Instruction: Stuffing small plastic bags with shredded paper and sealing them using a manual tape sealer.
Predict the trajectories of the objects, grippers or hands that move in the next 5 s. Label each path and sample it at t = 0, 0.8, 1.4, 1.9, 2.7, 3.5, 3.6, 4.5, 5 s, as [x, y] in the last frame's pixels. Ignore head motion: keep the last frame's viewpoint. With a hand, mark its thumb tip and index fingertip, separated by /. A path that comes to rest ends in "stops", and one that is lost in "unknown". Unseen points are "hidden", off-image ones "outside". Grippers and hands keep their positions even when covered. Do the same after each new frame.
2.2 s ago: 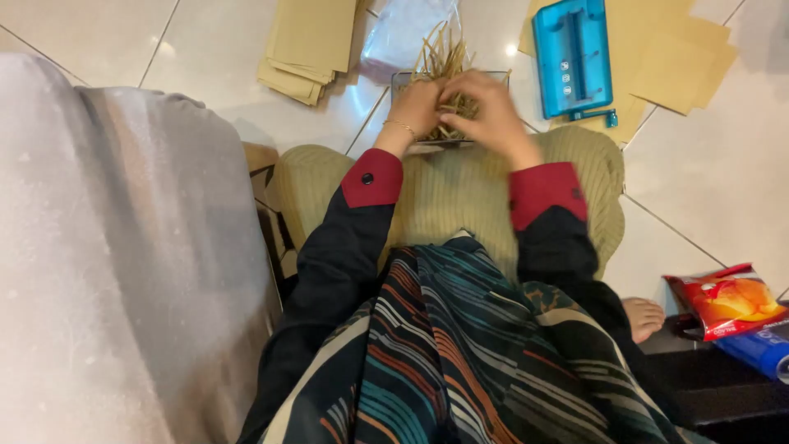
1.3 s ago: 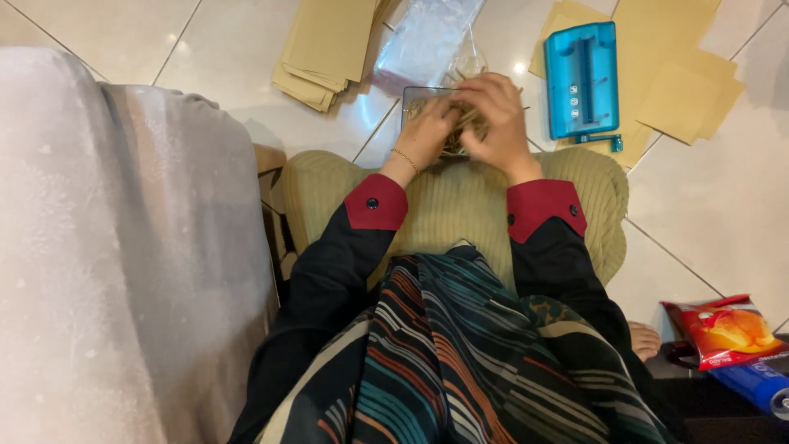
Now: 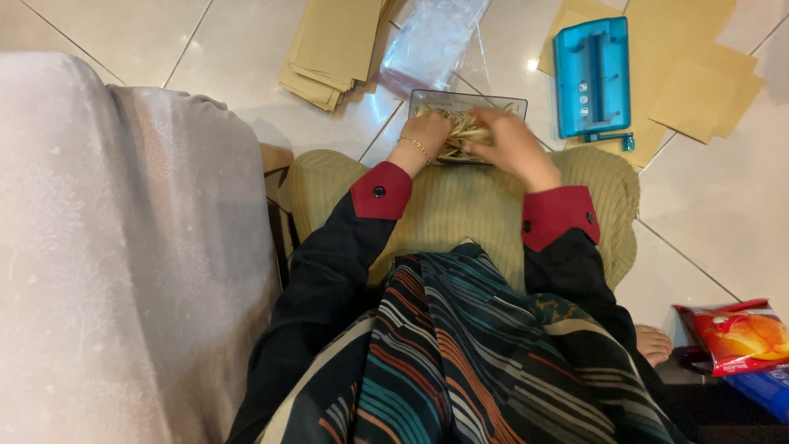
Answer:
bunch of shredded brown paper: [461, 131] [449, 134] [450, 134] [444, 134] [446, 136] [450, 134] [450, 129] [450, 125] [453, 120]
small clear plastic bag: [432, 42] [432, 42] [456, 15] [432, 48] [374, 76] [387, 77] [382, 77] [376, 85] [399, 84]
left hand: [435, 139]/[437, 137] [443, 74]/[454, 65] [464, 84]/[444, 91] [384, 77]/[382, 71] [397, 101]/[392, 87] [393, 90]/[386, 79] [402, 92]/[400, 85] [408, 96]/[405, 89] [414, 105]/[395, 82]
right hand: [466, 150]/[467, 115] [427, 167]/[435, 127] [427, 168]/[444, 149] [427, 169]/[432, 141] [423, 168]/[432, 142] [438, 158]/[431, 142] [435, 150]/[432, 128] [427, 145]/[423, 100] [433, 126]/[434, 94]

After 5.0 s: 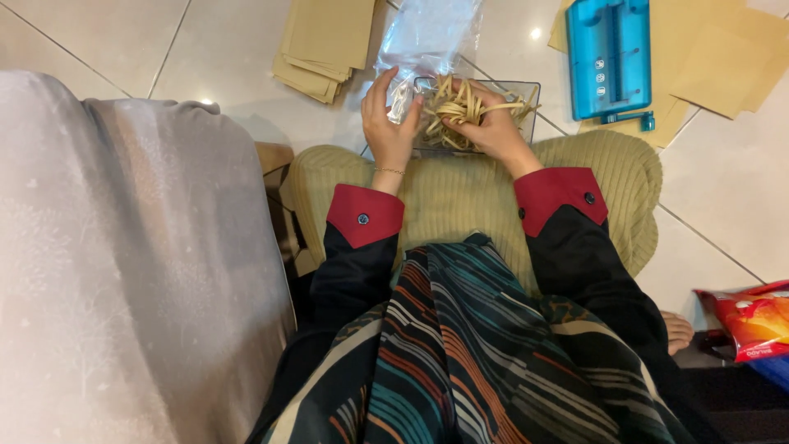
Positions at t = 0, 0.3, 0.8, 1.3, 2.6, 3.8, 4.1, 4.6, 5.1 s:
bunch of shredded brown paper: [461, 111] [459, 114] [456, 118] [462, 107] [462, 118] [441, 108] [447, 98] [426, 92] [440, 90]
small clear plastic bag: [404, 84] [405, 74] [403, 67] [411, 70] [425, 63] [412, 72] [428, 63] [399, 73] [408, 67]
left hand: [418, 96]/[396, 72] [404, 95]/[416, 88] [420, 93]/[419, 81] [450, 122]/[451, 97] [377, 95]/[404, 87] [423, 82]/[416, 62] [468, 105]/[462, 94] [423, 82]/[416, 73] [454, 95]/[448, 86]
right hand: [440, 119]/[439, 83] [437, 126]/[436, 98] [439, 134]/[441, 119] [459, 114]/[464, 100] [462, 98]/[474, 91] [452, 104]/[445, 92] [461, 91]/[484, 96] [443, 122]/[435, 85] [462, 97]/[471, 99]

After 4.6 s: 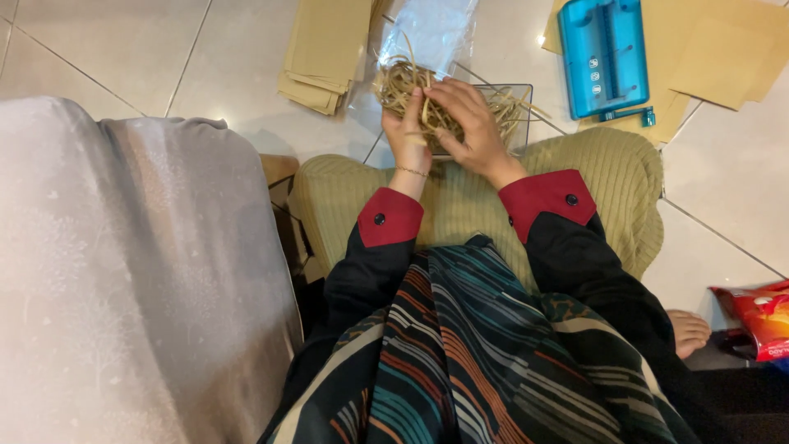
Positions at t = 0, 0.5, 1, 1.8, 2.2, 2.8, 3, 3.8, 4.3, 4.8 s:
bunch of shredded brown paper: [419, 99] [432, 96] [416, 96] [418, 89] [404, 90] [412, 83] [386, 84] [368, 74] [354, 79] [377, 73]
small clear plastic bag: [394, 81] [402, 75] [377, 73] [387, 69] [367, 69] [365, 61] [339, 68] [340, 67] [332, 70] [352, 66]
left hand: [417, 89]/[411, 81] [447, 100]/[442, 91] [419, 88]/[416, 81] [444, 94]/[429, 82] [396, 86]/[398, 77] [445, 99]/[434, 84] [401, 86]/[388, 72] [419, 92]/[402, 77] [410, 93]/[383, 77] [440, 97]/[426, 84]
right hand: [434, 126]/[426, 91] [452, 101]/[462, 103] [457, 110]/[438, 87] [448, 108]/[454, 99] [419, 138]/[430, 95] [460, 109]/[454, 92] [425, 127]/[444, 91] [445, 106]/[454, 87] [439, 128]/[450, 112] [460, 104]/[454, 84]

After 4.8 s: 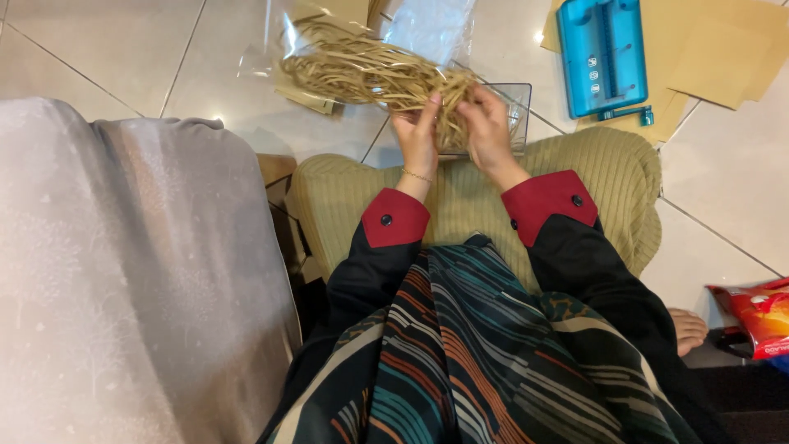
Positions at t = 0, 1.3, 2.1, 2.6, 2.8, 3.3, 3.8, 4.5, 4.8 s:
bunch of shredded brown paper: [372, 72] [343, 67] [365, 63] [381, 55] [387, 59] [385, 73] [399, 77] [367, 80] [348, 80]
small clear plastic bag: [348, 64] [327, 61] [353, 58] [373, 50] [377, 53] [378, 68] [396, 73] [362, 79] [346, 79]
left hand: [436, 95]/[422, 83] [409, 84]/[389, 67] [440, 91]/[427, 74] [415, 87]/[394, 74] [437, 81]/[415, 66] [406, 82]/[384, 66] [453, 105]/[436, 90] [416, 92]/[393, 75] [390, 85]/[375, 74]
right hand: [456, 103]/[450, 82] [415, 135]/[436, 76] [470, 117]/[445, 80] [486, 78]/[459, 74] [480, 81]/[456, 76] [476, 82]/[439, 78] [475, 93]/[432, 90] [466, 91]/[443, 87] [450, 116]/[472, 68]

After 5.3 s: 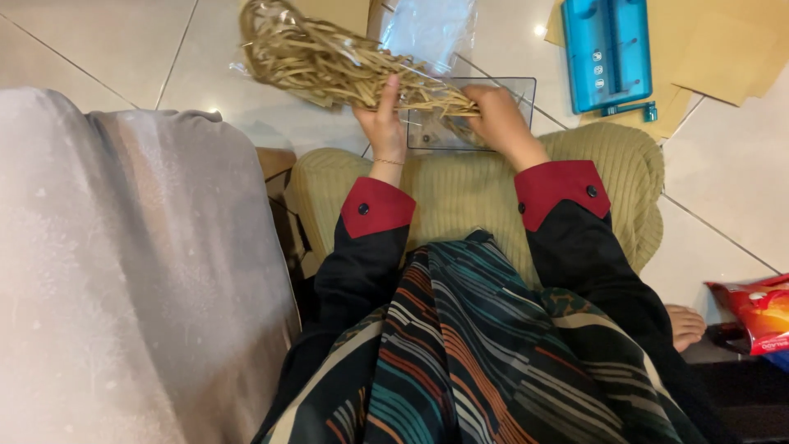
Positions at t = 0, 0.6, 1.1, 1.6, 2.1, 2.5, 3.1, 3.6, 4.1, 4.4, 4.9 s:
bunch of shredded brown paper: [348, 68] [369, 76] [378, 87] [384, 91] [362, 98] [356, 93] [353, 91] [363, 89] [365, 85] [364, 84] [361, 90]
small clear plastic bag: [343, 65] [363, 75] [372, 83] [370, 92] [352, 93] [344, 88] [343, 87] [355, 86] stops
left hand: [392, 79]/[362, 66] [422, 105]/[400, 92] [426, 109]/[403, 95] [425, 113]/[409, 101] [407, 107]/[389, 94] [395, 100]/[369, 85] [402, 105]/[366, 88] [419, 115]/[393, 98] [432, 118]/[387, 100] [437, 118]/[389, 99] [418, 108]/[378, 94]
right hand: [470, 112]/[458, 108] [450, 155]/[459, 145] [449, 156]/[468, 108] [445, 163]/[478, 153] [451, 174]/[452, 148] [469, 127]/[463, 112] [458, 140]/[452, 131] [452, 130]/[437, 97] [458, 119]/[467, 111] [446, 131]/[455, 123] [441, 129]/[440, 104]

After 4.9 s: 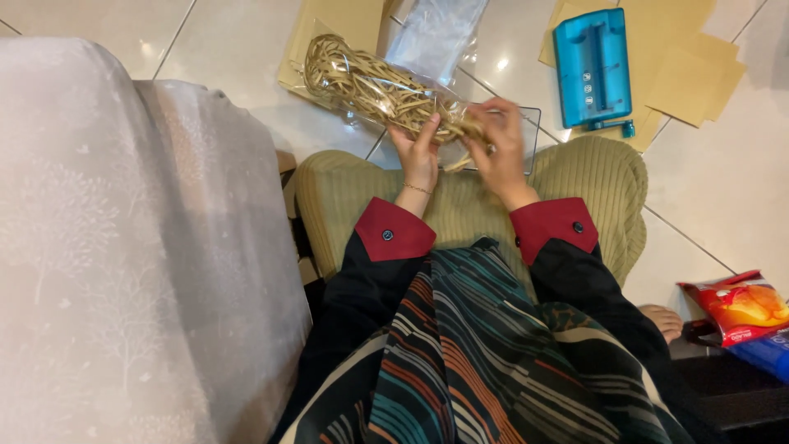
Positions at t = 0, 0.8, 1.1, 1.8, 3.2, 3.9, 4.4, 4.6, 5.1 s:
bunch of shredded brown paper: [385, 91] [391, 86] [379, 97] [386, 95] [369, 96] [378, 91] [393, 82] [383, 88] [377, 103]
left hand: [436, 112]/[394, 99] [453, 118]/[405, 94] [442, 115]/[391, 100] [438, 115]/[391, 99] [436, 113]/[424, 99] [442, 119]/[432, 102] [474, 130]/[458, 106] [459, 124]/[448, 107] [453, 125]/[440, 105]
right hand: [464, 130]/[467, 106] [463, 138]/[467, 110] [483, 135]/[467, 122] [474, 122]/[474, 121] [471, 135]/[459, 128] [477, 123]/[476, 118] [465, 119]/[466, 137] [463, 118]/[462, 106] [463, 128]/[452, 104]

